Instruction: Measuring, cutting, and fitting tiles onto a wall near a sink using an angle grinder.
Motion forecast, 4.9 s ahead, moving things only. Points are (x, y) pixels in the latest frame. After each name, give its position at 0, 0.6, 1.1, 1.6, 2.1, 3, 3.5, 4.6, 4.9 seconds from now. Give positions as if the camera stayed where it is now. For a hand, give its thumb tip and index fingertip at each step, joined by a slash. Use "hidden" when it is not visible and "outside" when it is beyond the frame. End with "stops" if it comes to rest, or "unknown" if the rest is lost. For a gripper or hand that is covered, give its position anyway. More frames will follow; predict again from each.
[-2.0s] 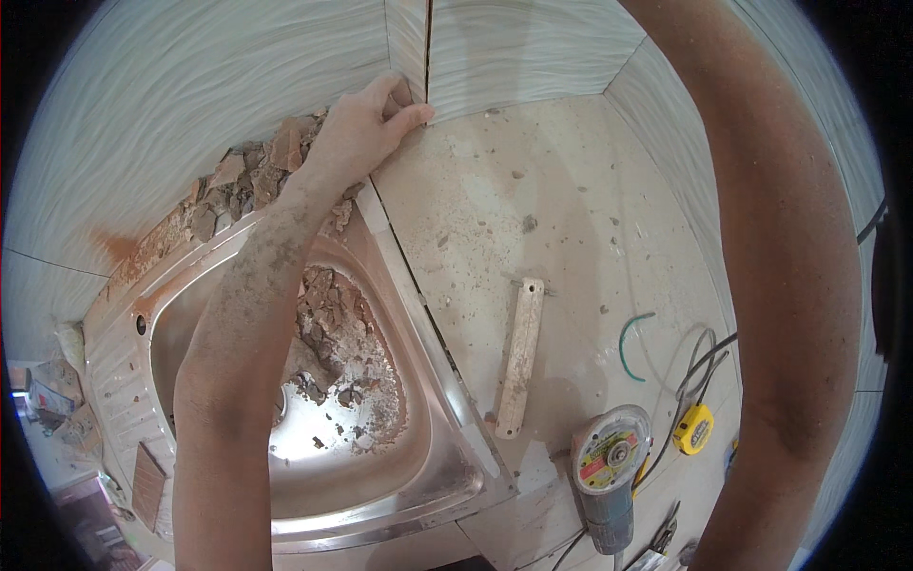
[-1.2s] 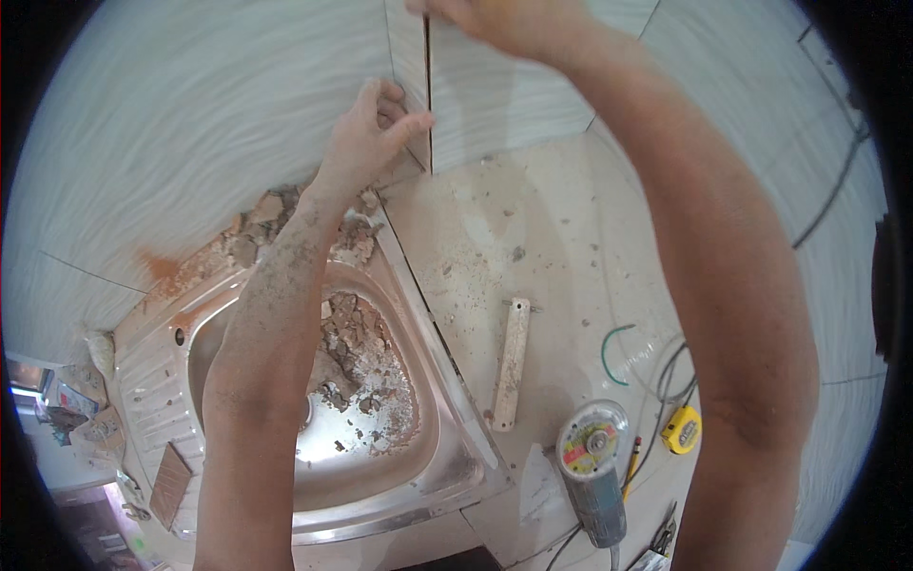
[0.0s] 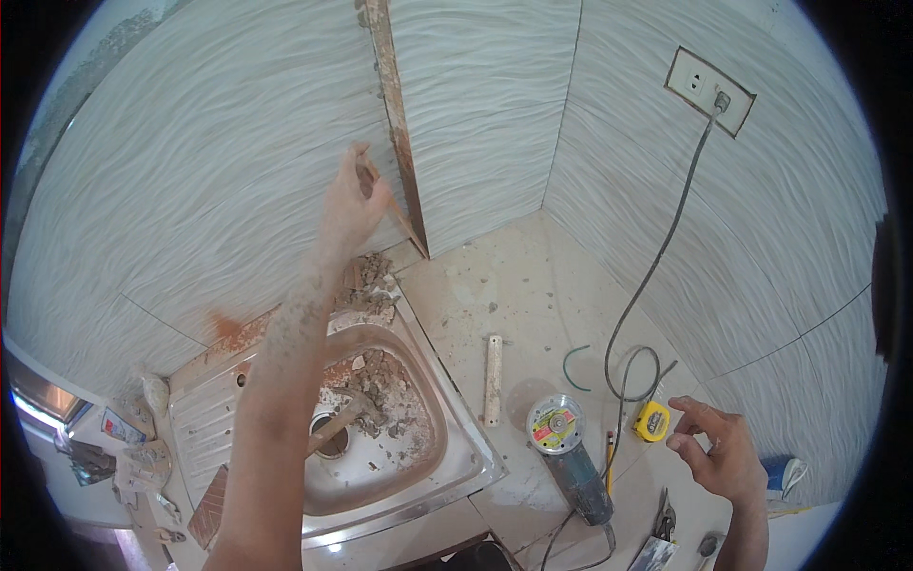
white wavy tile strip with terracotta back: (391, 204) (303, 293) (353, 505) (324, 519) (338, 496) (212, 461) (215, 458) (206, 479) (206, 479)
teal angle grinder: (571, 461) (571, 461) (571, 461) (571, 461) (571, 461) (571, 461) (582, 440) (447, 350) (450, 335)
left hand: (386, 178)/(368, 144) (263, 254)/(248, 214) (311, 507)/(287, 454) (302, 522)/(334, 502) (315, 503)/(342, 481) (217, 439)/(186, 428) (221, 445)/(192, 437) (455, 462)/(459, 416) (470, 456)/(458, 412)
right hand: (671, 443)/(676, 407) (621, 475)/(633, 415) (401, 566)/(417, 501) (429, 193)/(455, 202) (439, 156)/(467, 182) (549, 447)/(570, 424) (567, 469)/(606, 435) (455, 354)/(442, 350) (441, 364)/(444, 355)

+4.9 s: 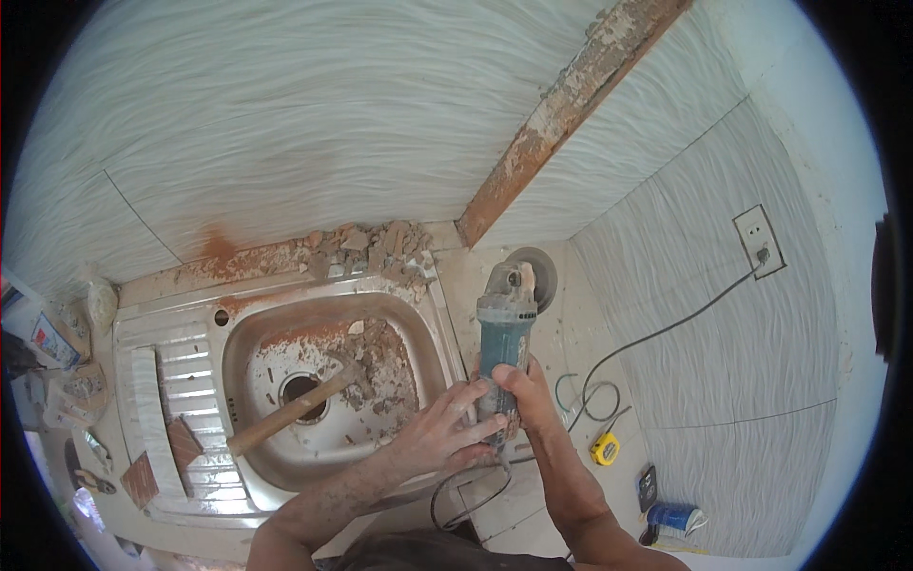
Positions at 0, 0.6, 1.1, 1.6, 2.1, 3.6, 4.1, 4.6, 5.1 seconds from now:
teal angle grinder: (504, 343) (501, 294) (504, 269) (503, 269) (502, 264) (503, 271) (515, 257) (509, 256) (517, 253)
left hand: (490, 454)/(504, 417) (496, 375)/(460, 305) (495, 350)/(463, 282) (491, 349)/(464, 280) (490, 346)/(467, 276) (492, 356)/(460, 285) (503, 343)/(473, 265) stops
right hand: (498, 369)/(484, 356) (474, 317)/(483, 298) (477, 291)/(487, 276) (476, 290)/(487, 277) (474, 282)/(486, 273) (474, 290)/(486, 280) (486, 276)/(499, 267) (482, 274)/(495, 266) (490, 272)/(502, 264)

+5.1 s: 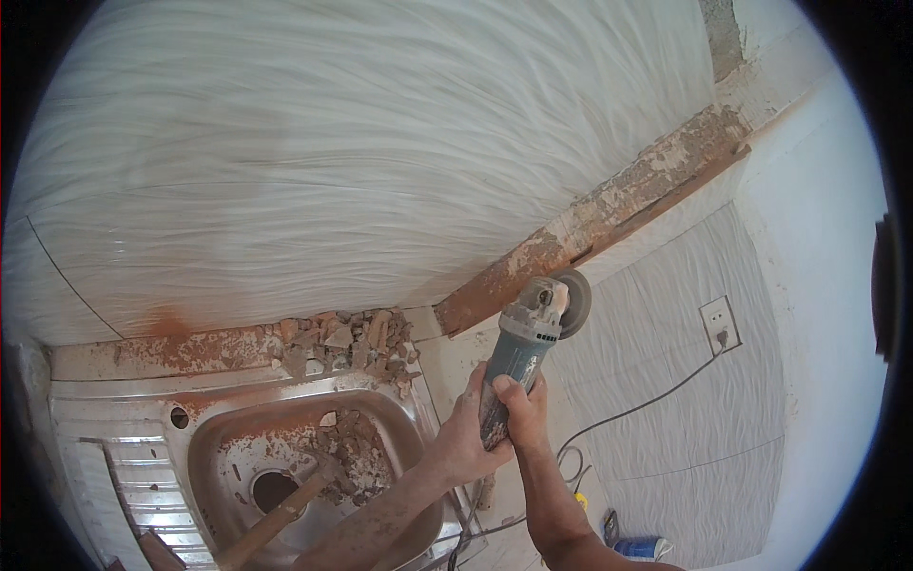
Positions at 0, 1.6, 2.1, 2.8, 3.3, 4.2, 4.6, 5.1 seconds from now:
teal angle grinder: (521, 357) (545, 435) (521, 431) (450, 398) (447, 393) (447, 387) (460, 394) (567, 447)
left hand: (510, 441)/(473, 362) (472, 370)/(448, 330) (457, 364)/(441, 336) (440, 401)/(431, 379) (436, 391)/(433, 372) (432, 381)/(433, 368) (415, 368)/(428, 352) (673, 237)/(660, 178)
right hand: (498, 379)/(499, 364) (529, 461)/(519, 445) (506, 454)/(497, 439) (439, 416)/(439, 401) (435, 408)/(434, 396) (436, 399)/(434, 391) (446, 416)/(447, 399) (551, 473)/(536, 458)

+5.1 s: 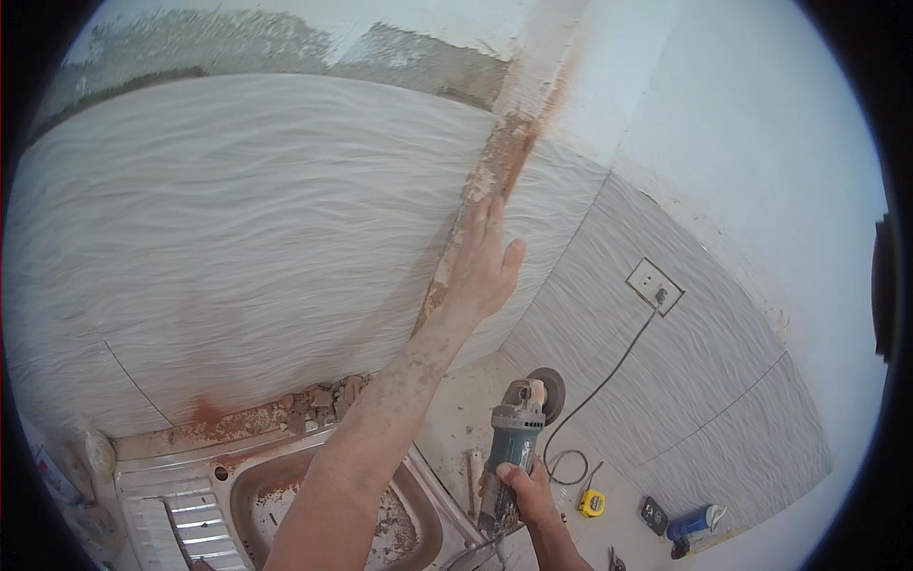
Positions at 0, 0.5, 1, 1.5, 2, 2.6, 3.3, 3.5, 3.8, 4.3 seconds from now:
teal angle grinder: (515, 443) (525, 452) (523, 484) (501, 550) (536, 552) (513, 537) (513, 525) (511, 524) (502, 525) (513, 521)
left hand: (518, 242)/(493, 202) (497, 251)/(481, 211) outside/(504, 549) outside outside outside unknown
right hand: (500, 466)/(496, 459) (513, 477)/(506, 466) (507, 504)/(501, 490) outside/(491, 543) outside/(545, 546) (502, 556)/(524, 537) (502, 545)/(525, 528) (500, 544)/(524, 527) (492, 543)/(516, 526) (505, 538)/(529, 521)

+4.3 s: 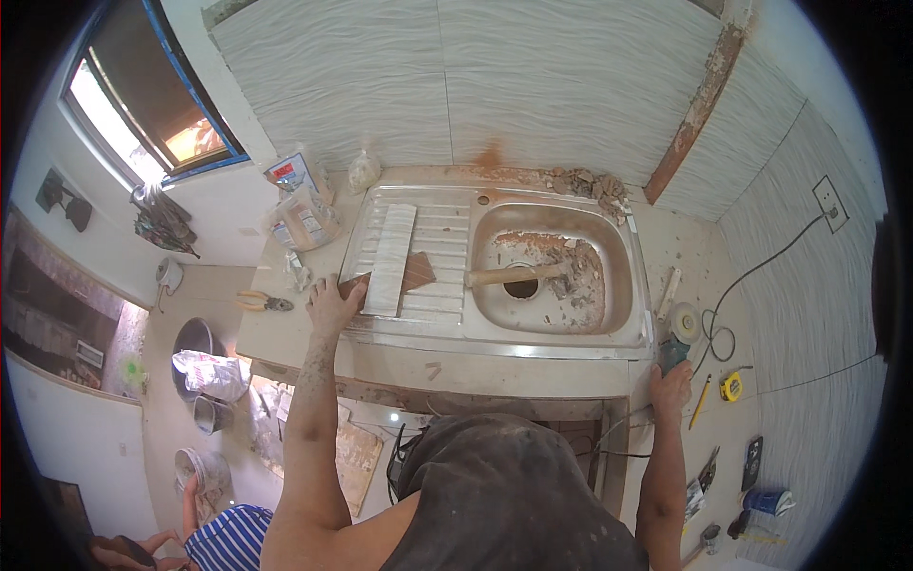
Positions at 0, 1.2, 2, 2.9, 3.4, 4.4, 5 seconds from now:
white wavy tile strip with terracotta back: (389, 260) (408, 261) (560, 205) (686, 143) (691, 113) (709, 81) (705, 82)
left hand: (365, 290)/(335, 275) (388, 268)/(420, 260) (522, 204)/(574, 211) (674, 184)/(665, 132) (683, 139)/(678, 103) (709, 108)/(706, 79) (693, 131)/(686, 98)
right hand: (658, 369)/(682, 366) (656, 372)/(681, 371) (652, 389)/(689, 383) (696, 164)/(708, 151) (698, 122)/(702, 127) (717, 86)/(723, 93) (716, 85)/(724, 94)

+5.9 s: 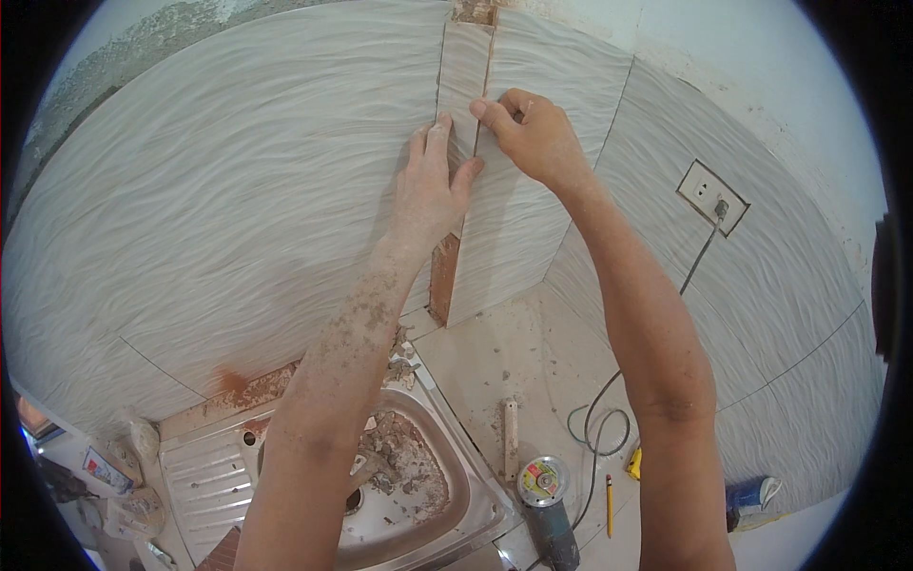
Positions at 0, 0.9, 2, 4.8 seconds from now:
left hand: (472, 163)/(440, 118) (480, 140)/(446, 113) (479, 142)/(447, 108) unknown
right hand: (478, 100)/(502, 127) (488, 55)/(509, 80) (496, 57)/(515, 92) (735, 456)/(732, 444)

